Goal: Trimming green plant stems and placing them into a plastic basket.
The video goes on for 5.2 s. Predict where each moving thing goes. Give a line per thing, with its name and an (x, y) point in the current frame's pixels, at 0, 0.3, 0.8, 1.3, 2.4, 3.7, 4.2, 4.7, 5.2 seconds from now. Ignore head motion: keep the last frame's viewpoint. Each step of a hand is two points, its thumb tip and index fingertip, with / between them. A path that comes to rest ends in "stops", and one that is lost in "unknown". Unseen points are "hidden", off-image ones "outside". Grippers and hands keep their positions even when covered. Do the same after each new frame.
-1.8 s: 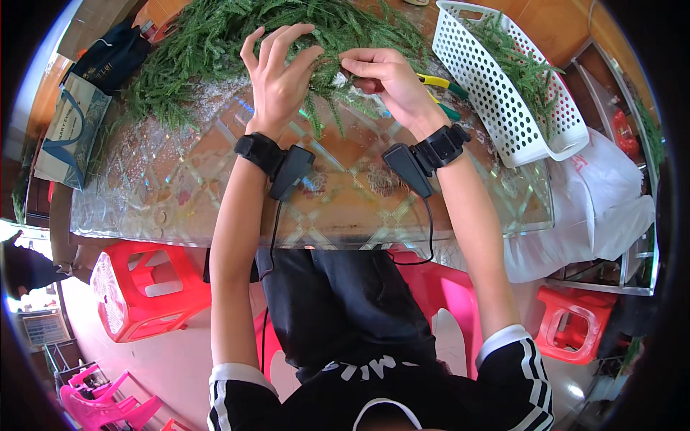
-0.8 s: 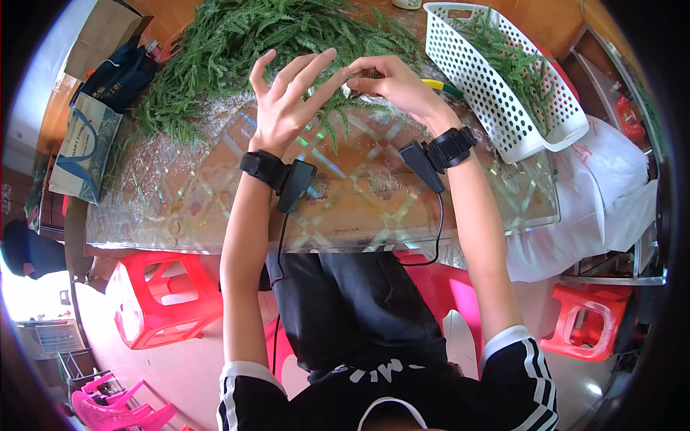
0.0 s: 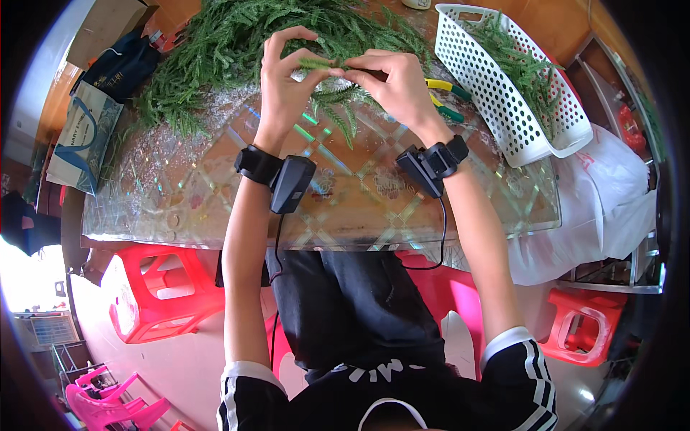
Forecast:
green plant sprig: (335, 92) (333, 83) (328, 85) (331, 95) (340, 67) (346, 99) (342, 102) (348, 99) (342, 71)
left hand: (333, 72)/(328, 64) (330, 61)/(324, 68) (330, 64)/(321, 70) (325, 72)/(333, 76) (326, 69)/(321, 60) (334, 74)/(333, 67) (325, 83)/(339, 67) (327, 83)/(355, 68) (319, 72)/(309, 49)
right hand: (347, 78)/(345, 67) (341, 75)/(343, 66) (345, 76)/(347, 70) (344, 85)/(336, 78) (357, 67)/(358, 55) (358, 81)/(349, 79) (353, 79)/(348, 82) (354, 82)/(349, 75) (371, 60)/(368, 58)

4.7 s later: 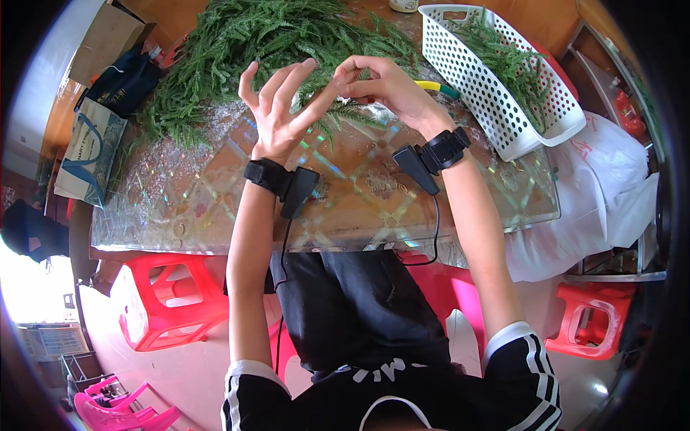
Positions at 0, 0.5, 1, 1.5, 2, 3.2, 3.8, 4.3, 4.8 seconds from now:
yellow and green handled pliers: (427, 86) (427, 86) (417, 89) (409, 91) (407, 88) (396, 51) (395, 53) (396, 49) (405, 45)
green plant sprig: (336, 106) (331, 79) (345, 81) (337, 75) hidden (334, 75) (330, 79) hidden hidden
left hand: (315, 92)/(339, 77) (310, 82)/(298, 61) (335, 88)/(327, 75) (315, 78)/(311, 73) unknown
right hand: (340, 89)/(336, 83) (359, 67)/(355, 65) (370, 71)/(368, 67) (409, 84)/(416, 83) (414, 100)/(428, 95) (404, 73)/(391, 54) (411, 75)/(386, 56) (408, 75)/(384, 53) (396, 70)/(387, 49)

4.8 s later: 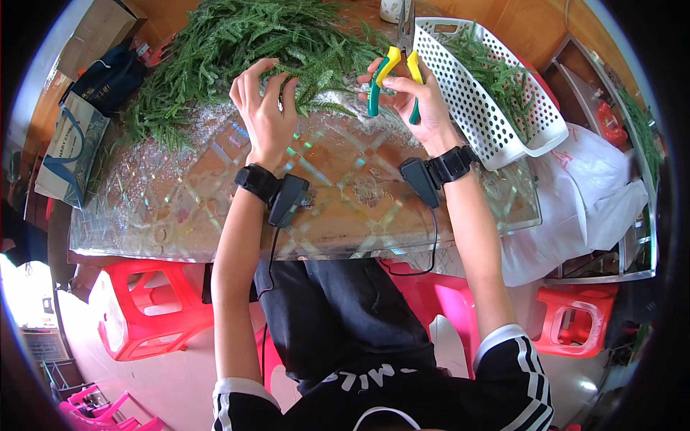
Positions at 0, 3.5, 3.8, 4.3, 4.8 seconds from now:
yellow and green handled pliers: (403, 56) (410, 75) (390, 71) (368, 88) (351, 99)
right hand: (389, 80)/(381, 58) (398, 70)/(401, 64) (386, 83)/(383, 65) (361, 101)/(355, 82) (343, 116)/(338, 89)

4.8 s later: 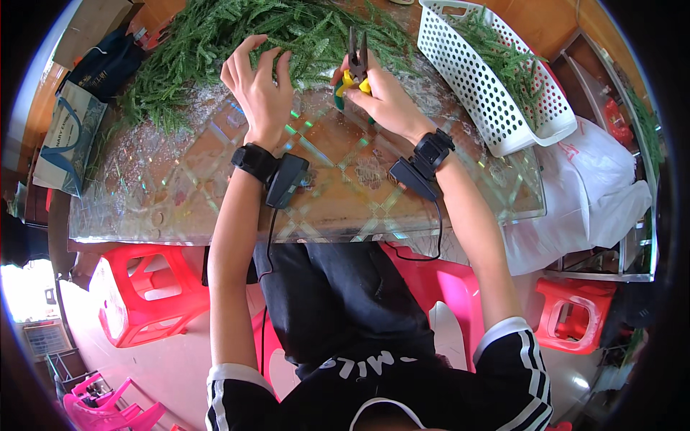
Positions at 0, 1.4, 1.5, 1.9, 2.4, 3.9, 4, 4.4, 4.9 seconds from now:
yellow and green handled pliers: (356, 78) (364, 88) stops
green plant sprig: (312, 61) (311, 48) (312, 51) (315, 64) (330, 87) (339, 95) (340, 96) (342, 98) (336, 90)
left hand: (285, 55)/(279, 51) (286, 64)/(288, 50) (287, 69)/(290, 55) (283, 69)/(292, 54) (304, 78)/(312, 69) (317, 88)/(320, 83) stops
right hand: (347, 95)/(343, 67) (360, 94)/(366, 87) (365, 96)/(372, 88) (369, 94)/(375, 84) (368, 94)/(369, 82) (376, 92)/(371, 74) stops

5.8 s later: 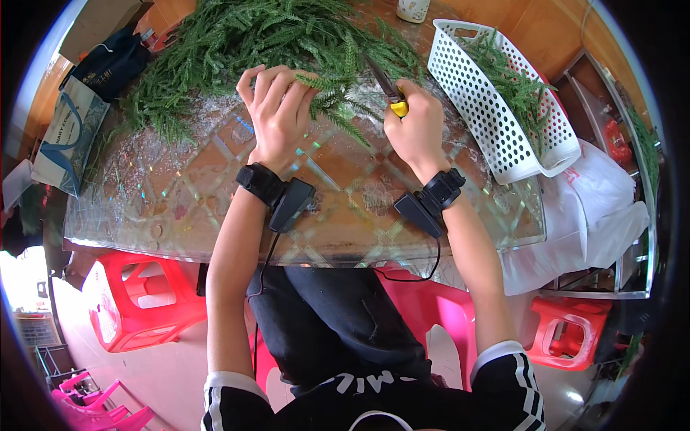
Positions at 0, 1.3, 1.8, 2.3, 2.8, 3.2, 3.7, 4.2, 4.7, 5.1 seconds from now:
yellow and green handled pliers: (396, 100) (397, 98) (411, 89) (411, 90) (412, 87) (413, 87) (396, 88) (389, 88) (397, 80) (395, 84)
green plant sprig: (335, 97) (346, 94) (327, 81) (324, 78) (323, 76) (323, 78) outside outside hidden hidden
left hand: (312, 88)/(311, 82) (325, 95)/(328, 85) (306, 80)/(307, 71) (296, 74)/(294, 68) (294, 74)/(293, 68) (293, 71)/(290, 66) outside outside outside (211, 68)/(206, 72)
right hand: (395, 104)/(395, 91) (396, 101)/(394, 99) (413, 94)/(412, 86) (411, 100)/(415, 87) (415, 100)/(417, 86) (417, 96)/(419, 82) (403, 94)/(409, 81) (397, 101)/(419, 62) (400, 95)/(425, 57) (396, 92)/(406, 81)

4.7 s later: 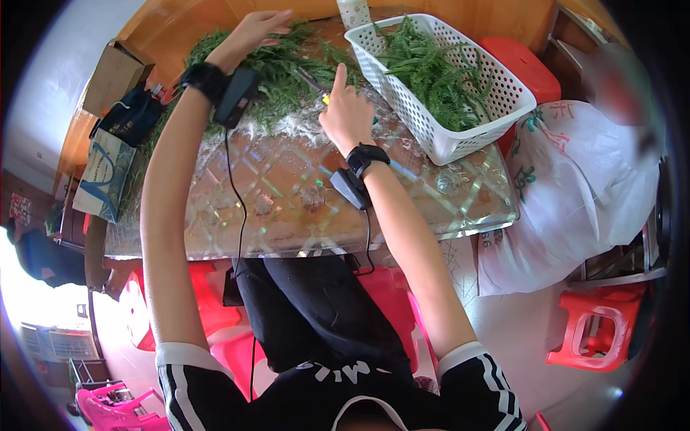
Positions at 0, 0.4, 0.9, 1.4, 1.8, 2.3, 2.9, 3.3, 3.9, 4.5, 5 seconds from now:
yellow and green handled pliers: (326, 97) (324, 101) (323, 112) (289, 152) (293, 158) (294, 162) (295, 164) (296, 165) (289, 168) stops
left hand: (287, 12)/(291, 20) (201, 118)/(200, 120) (211, 136)/(206, 133) (197, 140)/(203, 139) (186, 124)/(185, 130) (192, 127)/(194, 132) (193, 133)/(185, 133) (185, 123)/(181, 127) (168, 104)/(175, 110) (180, 102)/(183, 107) (177, 108)/(179, 109)
right hand: (333, 109)/(346, 70) (327, 108)/(333, 96) (322, 118)/(322, 99) (300, 153)/(290, 138) (304, 161)/(292, 143) (305, 165)/(292, 148) (300, 170)/(294, 147) (294, 177)/(297, 149) (287, 182)/(294, 151) (287, 181)/(293, 154) (284, 184)/(287, 157)

